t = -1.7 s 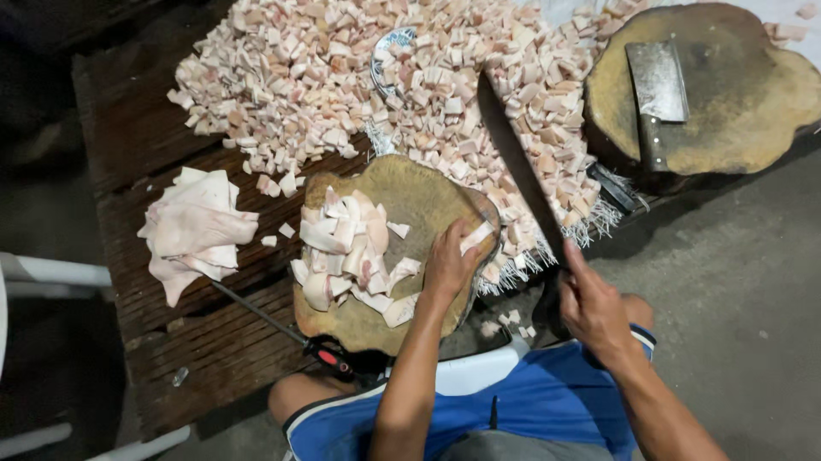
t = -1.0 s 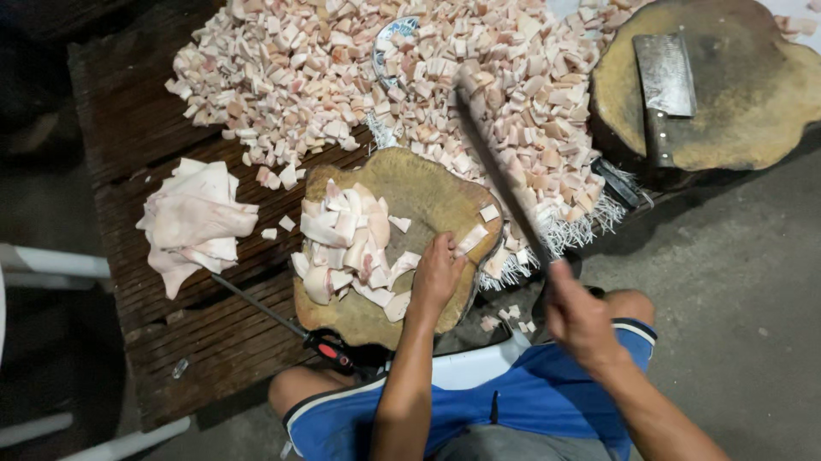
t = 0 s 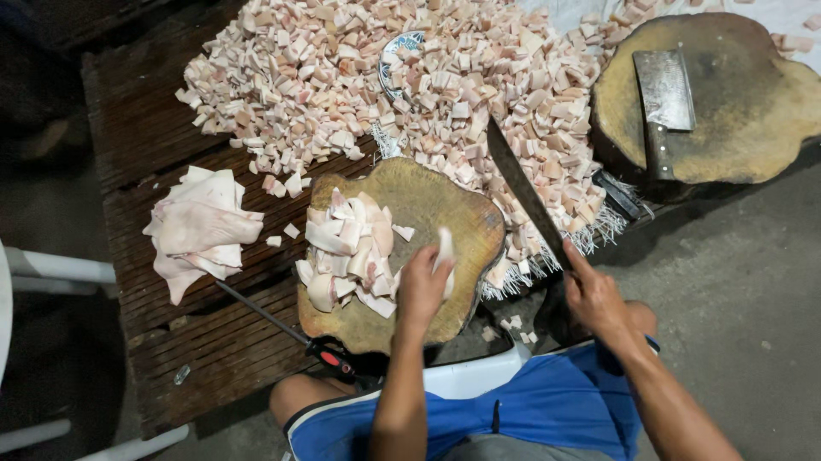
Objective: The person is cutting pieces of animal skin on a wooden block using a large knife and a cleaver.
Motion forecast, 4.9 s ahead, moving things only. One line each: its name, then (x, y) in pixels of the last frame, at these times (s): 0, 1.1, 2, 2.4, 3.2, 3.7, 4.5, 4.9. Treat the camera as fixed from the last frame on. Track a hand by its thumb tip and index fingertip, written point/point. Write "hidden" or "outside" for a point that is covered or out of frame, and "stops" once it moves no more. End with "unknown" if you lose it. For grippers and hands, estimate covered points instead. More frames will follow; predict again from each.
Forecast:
long machete knife: (531, 202) (531, 176) (491, 229) (476, 237) (514, 213) (531, 174) (518, 196) (502, 236)
pale skin strip: (444, 256) (484, 242) (479, 252) (480, 246) hidden hidden hidden hidden
pale skin strip: (396, 278) (396, 278) (396, 278) (396, 278) (471, 248) (487, 240) (499, 230) (491, 235)
left hand: (453, 263)/(443, 252) (484, 257)/(474, 234) (483, 263)/(468, 239) (479, 266)/(463, 247) (469, 252)/(454, 228) (470, 257)/(462, 243) (485, 243)/(481, 232) (473, 253)/(471, 246)
right hand: (569, 278)/(569, 240) (573, 291)/(579, 251) (548, 306)/(536, 263) (543, 315)/(527, 272) (558, 287)/(554, 249) (570, 299)/(571, 260) (569, 291)/(570, 250) (560, 304)/(550, 261)

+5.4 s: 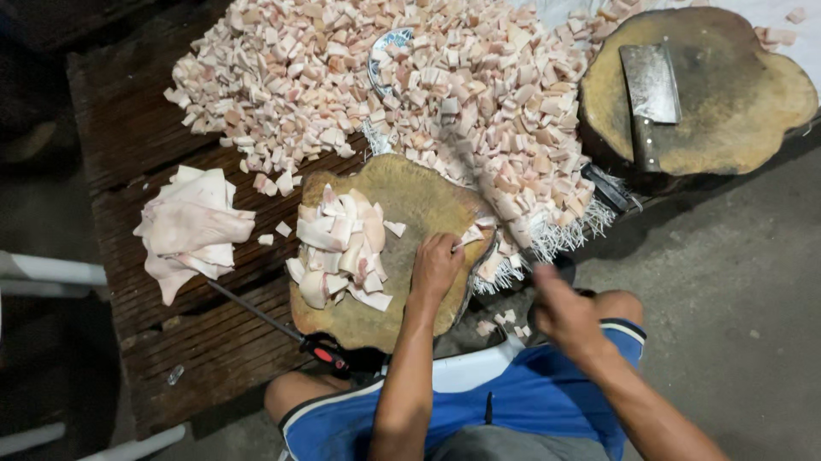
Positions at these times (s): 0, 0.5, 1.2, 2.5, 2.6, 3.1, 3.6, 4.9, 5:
long machete knife: (498, 205) (463, 248) (488, 220) (532, 159) (512, 197) (511, 178) (508, 186) (490, 217) (502, 200)
pale skin strip: (372, 298) (380, 294) (391, 288) (471, 237) (470, 240) (471, 237) (468, 244) hidden hidden
left hand: (460, 250)/(456, 243) (409, 283)/(395, 277) (400, 292)/(378, 284) (458, 260)/(460, 238) (460, 262)/(456, 243) (468, 258)/(456, 234) (465, 258)/(453, 239) (346, 231)/(323, 221) (334, 231)/(320, 220)
right hand: (545, 303)/(541, 262) (536, 325)/(522, 281) (540, 294)/(531, 255) (561, 290)/(568, 255) (549, 295)/(546, 258) (548, 295)/(542, 255) (539, 298)/(533, 258) (543, 301)/(534, 256) (549, 286)/(544, 244)

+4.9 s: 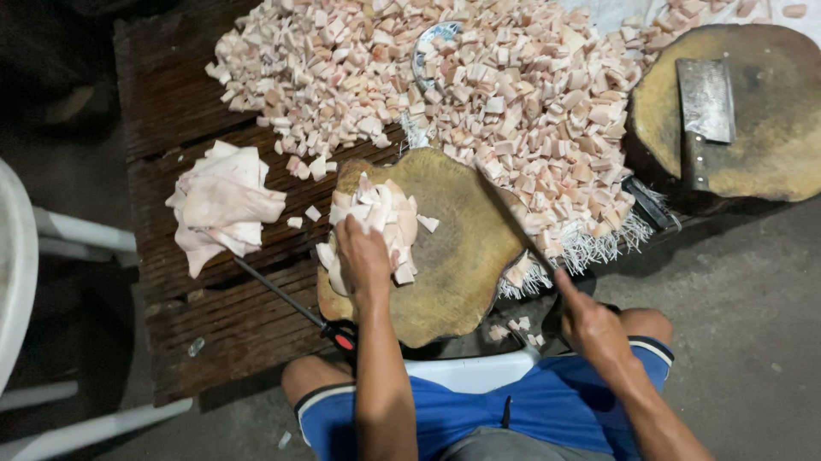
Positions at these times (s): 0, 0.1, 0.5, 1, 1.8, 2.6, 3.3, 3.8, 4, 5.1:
long machete knife: (520, 228) (533, 212) (542, 213) (545, 200) (537, 202) (490, 244) (521, 222) (546, 211) (540, 217) (500, 238)
pale skin strip: (364, 215) (369, 224) (486, 213) (506, 244) (494, 254) (493, 247) hidden hidden hidden hidden
pale skin strip: hidden hidden hidden hidden hidden hidden (378, 228) (469, 234) (506, 244) (495, 254)
left hand: (373, 229)/(351, 217) (361, 227)/(348, 216) (468, 248)/(470, 232) (483, 276)/(484, 257) (487, 269)/(482, 252) (489, 275)/(480, 255) (395, 242)/(364, 234) (478, 250)/(468, 233) (514, 258)/(498, 222) (487, 277)/(477, 253)
right hand: (567, 318)/(562, 271) (574, 303)/(573, 261) (577, 303)/(581, 266) (582, 313)/(586, 273) (584, 313)/(587, 270) (562, 333)/(546, 286) (565, 309)/(561, 267) (581, 302)/(585, 264) (576, 307)/(581, 272) (561, 322)/(552, 279)

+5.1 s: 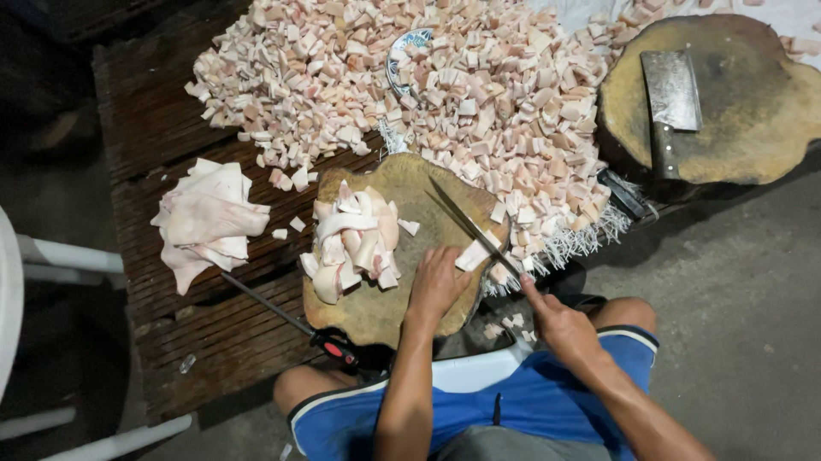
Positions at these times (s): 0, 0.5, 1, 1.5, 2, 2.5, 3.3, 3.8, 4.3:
long machete knife: (480, 236) (530, 164) (519, 182) (483, 219) (514, 211) (504, 223) (497, 226) (487, 236) (481, 235)
pale skin strip: (344, 223) (344, 223) (344, 223) (344, 223) (354, 225) (467, 241) (474, 249) (479, 258) (481, 252)
left hand: (470, 275)/(459, 252) (478, 267)/(463, 249) (475, 268)/(458, 250) (453, 259)/(442, 245) (347, 227)/(334, 204) (450, 248)/(446, 226) (468, 266)/(469, 255) (480, 270)/(468, 252) (487, 266)/(470, 244)
right hand: (544, 315)/(532, 273) (571, 301)/(573, 261) (570, 308)/(571, 268) (539, 314)/(532, 270) (556, 299)/(552, 258) (545, 305)/(545, 266) (549, 305)/(542, 264) (549, 311)/(535, 266) (547, 312)/(532, 268)

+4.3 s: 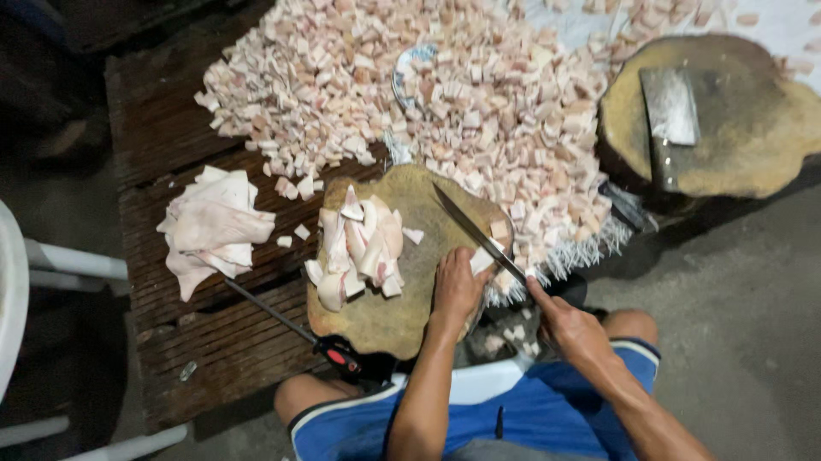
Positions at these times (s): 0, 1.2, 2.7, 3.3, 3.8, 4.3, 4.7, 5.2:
long machete knife: (484, 241) (490, 224) (493, 207) (513, 227) (496, 242) (472, 249) (494, 236) (482, 234)
pale skin strip: hidden hidden (396, 230) (484, 259) (480, 266) (470, 267) (473, 263) hidden
left hand: (489, 272)/(472, 250) (470, 264)/(463, 260) (403, 234)/(394, 219) (477, 273)/(477, 252) (480, 277)/(473, 256) (471, 282)/(460, 264) (474, 283)/(457, 265) (468, 277)/(452, 254)
right hand: (549, 319)/(533, 274) (552, 317)/(545, 273) (539, 280)/(538, 246) (557, 313)/(556, 273) (548, 321)/(540, 278) (539, 326)/(522, 283) (548, 325)/(542, 283) (542, 315)/(534, 273)

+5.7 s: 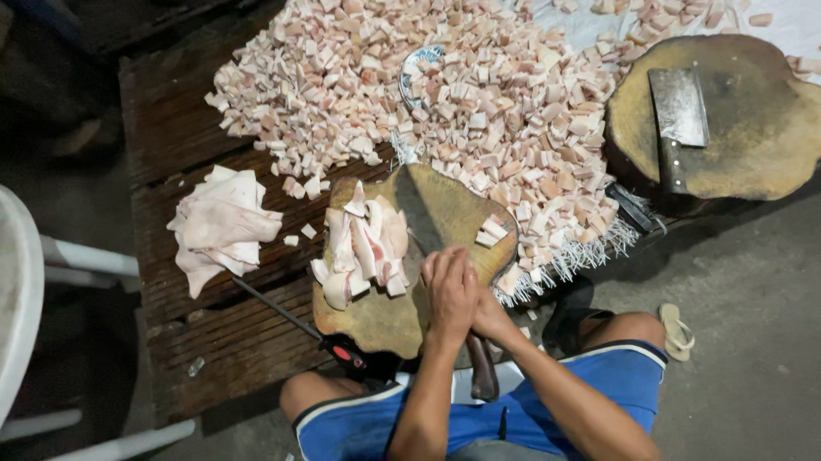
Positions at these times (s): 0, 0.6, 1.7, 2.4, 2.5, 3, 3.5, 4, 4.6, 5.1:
long machete knife: (432, 250) (436, 235) (436, 235) (436, 235) (436, 235) (452, 241) (450, 234) (459, 247) (494, 234) (479, 252)
pale skin strip: hidden hidden hidden hidden hidden hidden (372, 193) (398, 209) (469, 254) (466, 273)
heap of diced skin pieces: (535, 164) (535, 164) (521, 113) (497, 87) (499, 86) (514, 103) stops
left hand: (469, 267)/(462, 250) (497, 229)/(495, 206) (499, 197)/(500, 135) (482, 169)/(466, 107) (484, 173)/(464, 112) (481, 199)/(458, 149) (406, 206)/(387, 196) (409, 218)/(399, 212) (458, 275)/(461, 254) (448, 295)/(452, 271)
right hand: (459, 296)/(456, 277) (509, 228)/(510, 202) (507, 188)/(518, 156) (504, 149)/(508, 125) (502, 146)/(513, 144) (477, 316)/(490, 275) (490, 296)/(499, 283) (503, 305)/(505, 299) (539, 308)/(543, 271) (535, 325)/(529, 281)

